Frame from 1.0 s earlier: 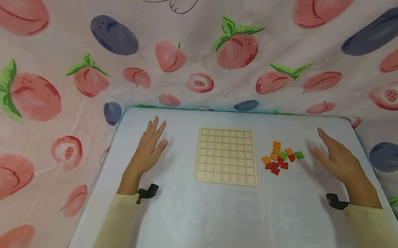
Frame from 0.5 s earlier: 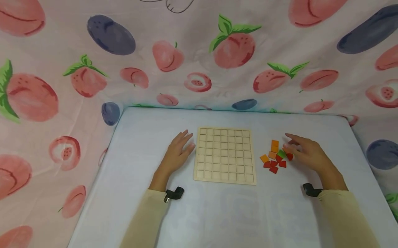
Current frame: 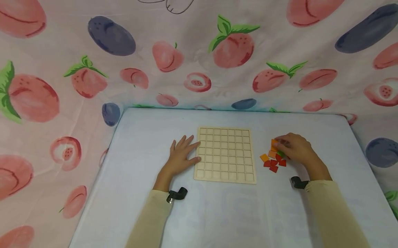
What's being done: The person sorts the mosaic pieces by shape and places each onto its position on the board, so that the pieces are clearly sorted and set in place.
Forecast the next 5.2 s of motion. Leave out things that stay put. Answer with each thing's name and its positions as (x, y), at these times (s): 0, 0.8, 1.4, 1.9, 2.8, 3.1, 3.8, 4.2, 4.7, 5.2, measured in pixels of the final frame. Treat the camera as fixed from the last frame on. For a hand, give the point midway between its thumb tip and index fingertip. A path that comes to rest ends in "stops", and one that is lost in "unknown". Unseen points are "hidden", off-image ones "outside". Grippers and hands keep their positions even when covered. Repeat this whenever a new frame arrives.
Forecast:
orange square tile: (274, 143) (272, 144) (249, 141) (223, 141) (204, 140) (203, 143) stops
right hand: (274, 142) (272, 143) (249, 139) (225, 139) (206, 138) (204, 140) stops

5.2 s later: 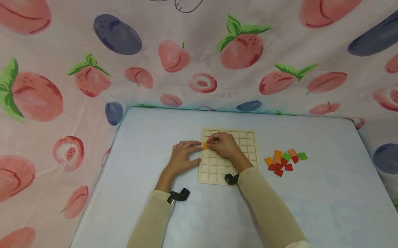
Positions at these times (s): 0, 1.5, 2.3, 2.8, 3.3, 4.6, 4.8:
pale orange square tile: (292, 152) (292, 152) (292, 152) (292, 152) (292, 153) (248, 144) (241, 144)
right hand: (208, 144) (278, 146) (293, 152) (294, 151) (294, 152) (251, 142) (244, 142)

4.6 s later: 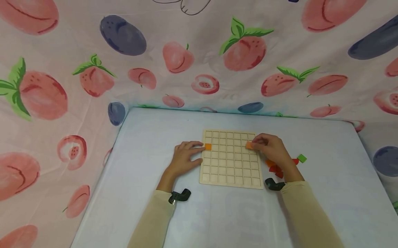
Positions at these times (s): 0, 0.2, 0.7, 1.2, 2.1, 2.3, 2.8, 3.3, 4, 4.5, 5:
pale orange square tile: (249, 145) (243, 145) (230, 146) (218, 144) (215, 147) stops
right hand: (252, 143) (245, 143) (232, 144) (220, 142) (217, 145) (218, 146) (217, 147) (218, 147) (240, 144) (283, 147) (306, 157)

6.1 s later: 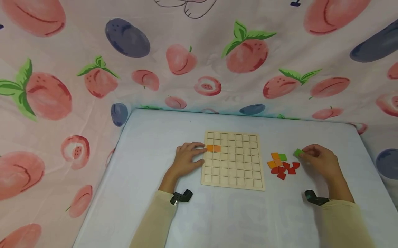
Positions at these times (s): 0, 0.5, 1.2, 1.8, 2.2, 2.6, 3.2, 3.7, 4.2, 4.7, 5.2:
green square tile: (298, 153) (273, 149) (247, 148) (233, 149) (226, 146) (225, 147) stops
right hand: (301, 152) (277, 147) (250, 146) (236, 147) (229, 144) (227, 145) (227, 147) (226, 149) (227, 150) (227, 150) (249, 145)

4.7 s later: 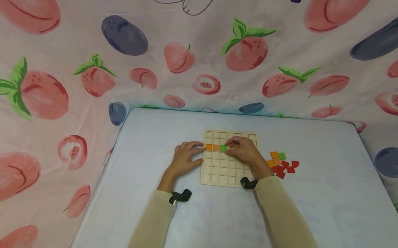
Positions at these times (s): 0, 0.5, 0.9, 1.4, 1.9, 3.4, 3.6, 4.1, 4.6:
green square tile: (282, 156) (282, 156) (282, 156) (282, 156) (281, 155) (236, 146) (232, 146) (231, 148) (231, 149)
right hand: (226, 148) (248, 144) (271, 148) (280, 153) (281, 155) (238, 143) (233, 144) stops

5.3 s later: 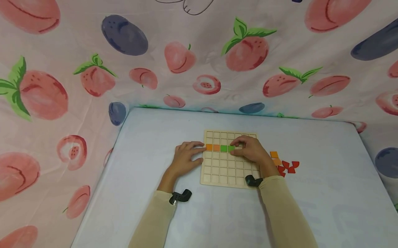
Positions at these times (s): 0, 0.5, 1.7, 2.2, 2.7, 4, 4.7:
orange square tile: (274, 154) (274, 154) (274, 154) (274, 154) (273, 154) (256, 150) (241, 147)
right hand: (232, 148) (232, 149) (257, 144) (272, 152) (273, 153) (258, 148) (242, 144)

